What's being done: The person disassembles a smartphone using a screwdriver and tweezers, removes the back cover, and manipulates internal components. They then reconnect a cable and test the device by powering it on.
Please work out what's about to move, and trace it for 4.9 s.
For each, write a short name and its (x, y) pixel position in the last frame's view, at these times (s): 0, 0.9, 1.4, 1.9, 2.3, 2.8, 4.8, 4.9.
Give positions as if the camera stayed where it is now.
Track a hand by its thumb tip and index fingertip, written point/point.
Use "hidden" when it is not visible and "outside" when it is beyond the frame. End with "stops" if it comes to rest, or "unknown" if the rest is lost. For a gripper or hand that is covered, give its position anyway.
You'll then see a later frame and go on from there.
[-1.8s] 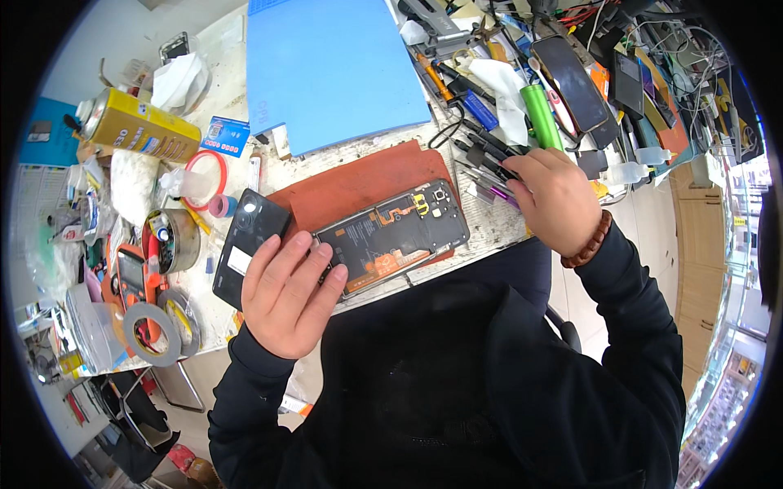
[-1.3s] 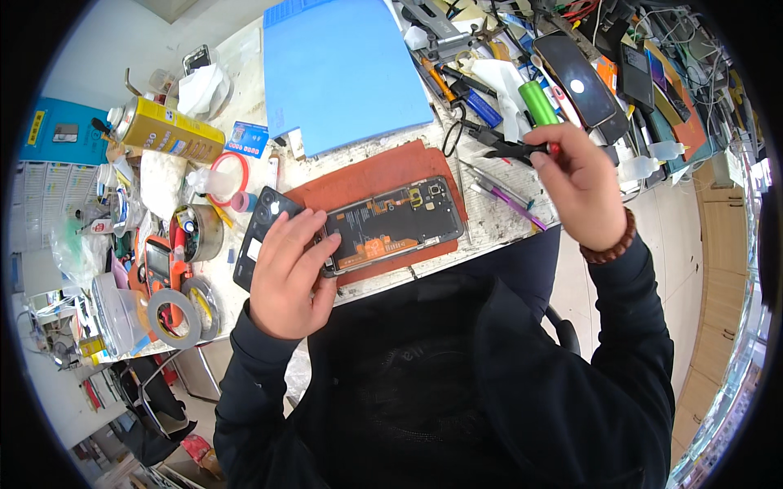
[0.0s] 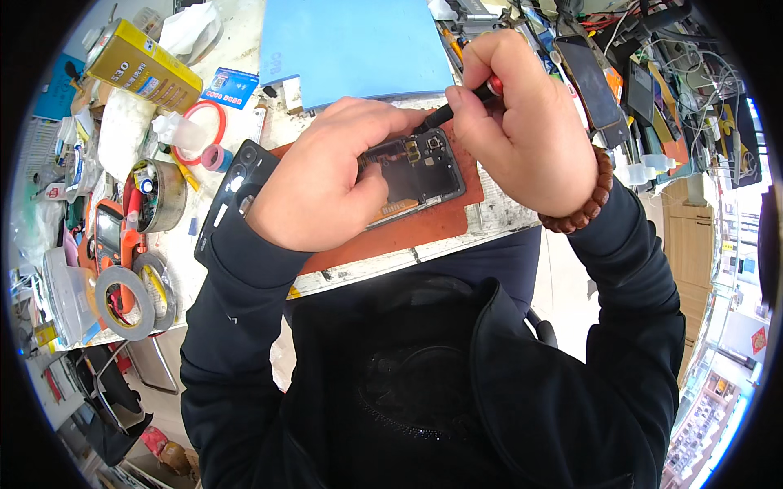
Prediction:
opened smartphone body: (389, 183) (384, 200) (397, 185) (386, 184) (384, 186) (379, 187) (397, 186) (397, 186)
black precision screwdriver with red cap: (455, 106) hidden hidden (447, 93) (445, 99) (470, 98) (465, 88) (466, 88)
left hand: (364, 167)/(417, 120) (358, 153)/(368, 120) (377, 167)/(380, 135) (379, 163)/(393, 131) (386, 161)/(395, 133) (383, 149)/(378, 147) (393, 143)/(403, 128) (394, 143)/(402, 128)
right hand: (449, 97)/(463, 75) (393, 121)/(395, 90) (415, 122)/(407, 94) (439, 100)/(421, 74) (436, 102)/(433, 82) (458, 94)/(472, 75) (452, 89)/(448, 65) (453, 88)/(450, 64)

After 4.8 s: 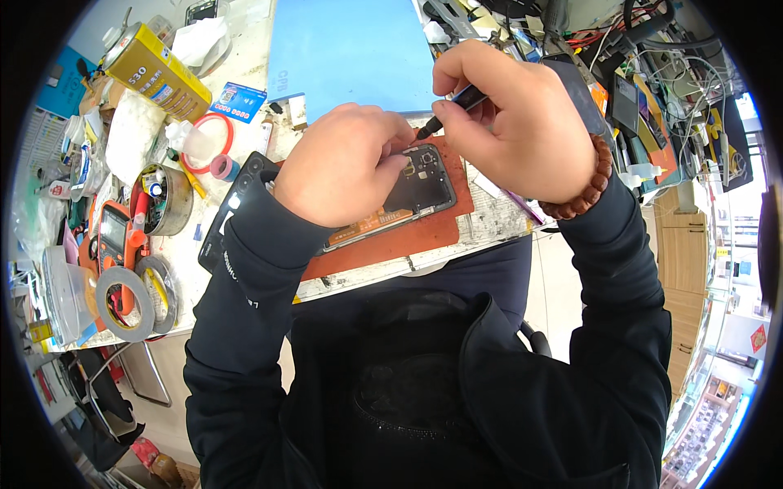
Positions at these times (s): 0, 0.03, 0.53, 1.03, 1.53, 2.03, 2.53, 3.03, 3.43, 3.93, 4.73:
opened smartphone body: (394, 196) (394, 196) (383, 197) (383, 197) (383, 197) (396, 189) (389, 204) (384, 198) (384, 198) (384, 198) (421, 195)
black precision screwdriver with red cap: (455, 106) (456, 107) (479, 111) (478, 110) (466, 114) (462, 112) (477, 108) (495, 135) (485, 130) (474, 124) hidden
left hand: (390, 158)/(399, 144) (391, 159)/(398, 145) (331, 91)/(334, 87) (329, 89)/(335, 86) (362, 138)/(389, 132) (371, 144)/(395, 142) (385, 148)/(404, 143) (356, 100)/(357, 98) (332, 89)/(346, 70) (391, 136)/(413, 123) (402, 173)/(425, 150)
right hand: (443, 108)/(440, 86) (444, 106)/(442, 85) (470, 109)/(472, 96) (462, 110)/(462, 91) (463, 114)/(448, 93) (460, 106)/(446, 82) (460, 104)/(465, 91) (482, 132)/(485, 116) (479, 127)/(483, 113) (467, 128)/(464, 111) (446, 140)/(439, 123)

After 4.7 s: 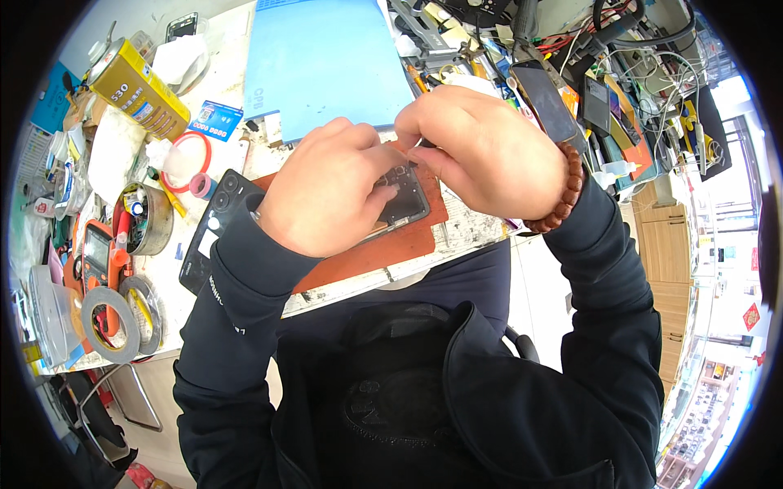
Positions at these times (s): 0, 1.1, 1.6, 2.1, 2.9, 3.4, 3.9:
opened smartphone body: (394, 205) (391, 207) (390, 206) (360, 211) (360, 211) (360, 211) (382, 206)
black precision screwdriver with red cap: hidden (441, 139) (440, 141) (452, 136) (441, 151) (435, 146) (426, 145)
left hand: (376, 186)/(398, 162) (377, 191)/(400, 156) (376, 190)/(400, 157) (366, 154)/(370, 147) (331, 122)/(348, 111) (336, 147)/(367, 134) (362, 181)/(386, 166)
right hand: (417, 151)/(409, 134) (447, 140)/(431, 120) (436, 138)/(430, 122) (439, 137)/(441, 117) (424, 153)/(420, 138) (438, 142)/(414, 122) (425, 143)/(414, 125)

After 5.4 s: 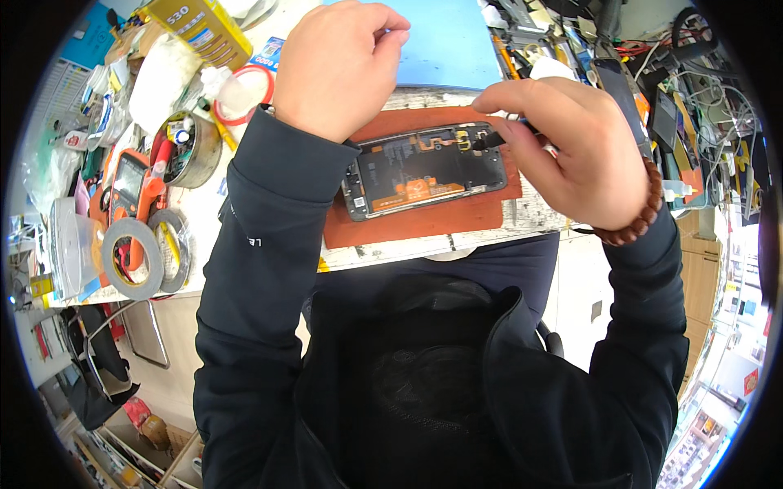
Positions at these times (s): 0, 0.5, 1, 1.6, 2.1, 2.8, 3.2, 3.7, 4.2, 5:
opened smartphone body: (422, 170) (419, 170) (423, 170) (452, 170) (450, 166) (450, 166) (450, 166) (481, 166) (480, 170) (474, 171)
black precision screwdriver with red cap: (516, 131) (520, 124) (507, 128) (515, 125) (560, 133) (539, 147) (518, 152) (544, 143) (535, 141) (550, 139)
left hand: (397, 40)/(393, 29) (389, 165)/(368, 123) (412, 162)/(370, 126) (439, 147)/(451, 124) (414, 80)/(409, 78) (379, 44)/(381, 38) (446, 119)/(454, 114) (453, 167)/(467, 161) stops
right hand: (512, 125)/(496, 100) (500, 132)/(499, 105) (510, 126)/(492, 104) (510, 121)/(502, 107) (548, 131)/(554, 116) (548, 148)/(530, 131) (535, 136)/(520, 121) (545, 135)/(527, 117) (545, 143)/(524, 113) (554, 147)/(545, 125)

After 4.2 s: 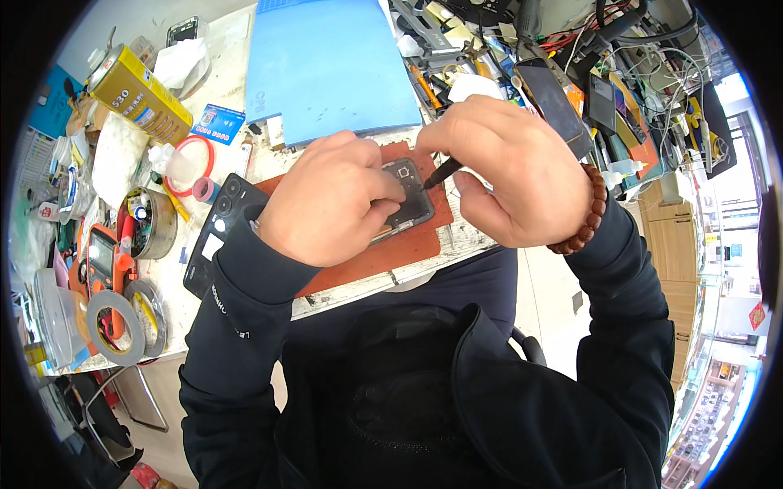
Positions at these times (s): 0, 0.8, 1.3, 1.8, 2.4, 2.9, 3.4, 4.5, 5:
opened smartphone body: (405, 205) (402, 206) (357, 214) (357, 214) (357, 214) (399, 199) (400, 203) (358, 216) (358, 216)
black precision screwdriver with red cap: (448, 169) (461, 163) (480, 171) (456, 193) (422, 201) (428, 196) (449, 185) (463, 208) (446, 206)
left hand: (382, 205)/(394, 196) (385, 206)/(395, 193) (343, 125)/(345, 122) (319, 112)/(326, 100) (317, 117)/(320, 110) (371, 211)/(381, 200) (374, 213)/(379, 200) (312, 106)/(310, 97) (373, 188)/(380, 174)
right hand: (460, 167)/(430, 145) (469, 169)/(452, 152) (480, 172)/(481, 161) (446, 198)/(439, 188) (436, 196)/(403, 182) (442, 198)/(410, 183) (445, 188)/(432, 174) (457, 208)/(448, 198) (456, 204)/(434, 184)

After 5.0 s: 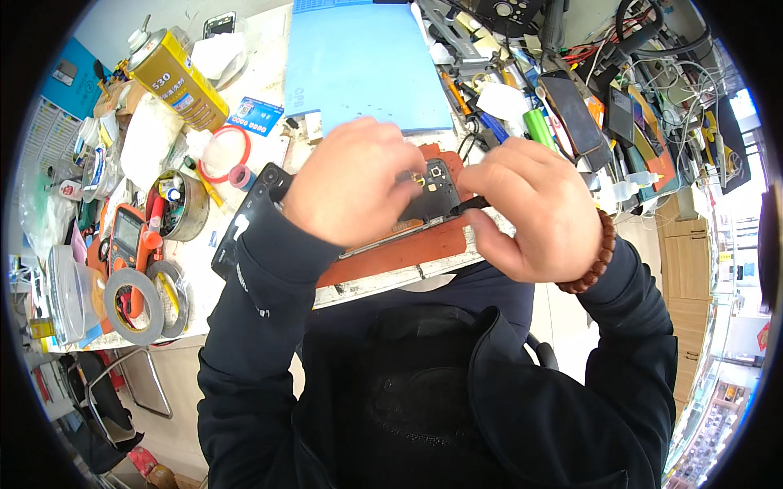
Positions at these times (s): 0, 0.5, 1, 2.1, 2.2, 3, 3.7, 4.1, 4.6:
opened smartphone body: (410, 205) (435, 198) (441, 195) (392, 209) (392, 209) (434, 219) (441, 214) (445, 211) (435, 196)
black precision screwdriver with red cap: (476, 203) (482, 203) (487, 198) (500, 197) (500, 200) (504, 193) (508, 186) hidden hidden
left hand: (406, 185)/(413, 172) (412, 212)/(422, 203) (427, 218)/(429, 206) (335, 101)/(339, 91) (337, 102)/(341, 90) (436, 220)/(452, 205) (452, 220)/(453, 212) (436, 218)/(443, 204) (447, 259)/(447, 247)
right hand: (484, 202)/(466, 182) (483, 200)/(466, 182) (490, 198)/(475, 180) (491, 199)/(483, 183) (488, 202)/(476, 182) (464, 212)/(458, 188) (503, 185)/(494, 168) (475, 208)/(467, 176) (453, 188)/(457, 175)

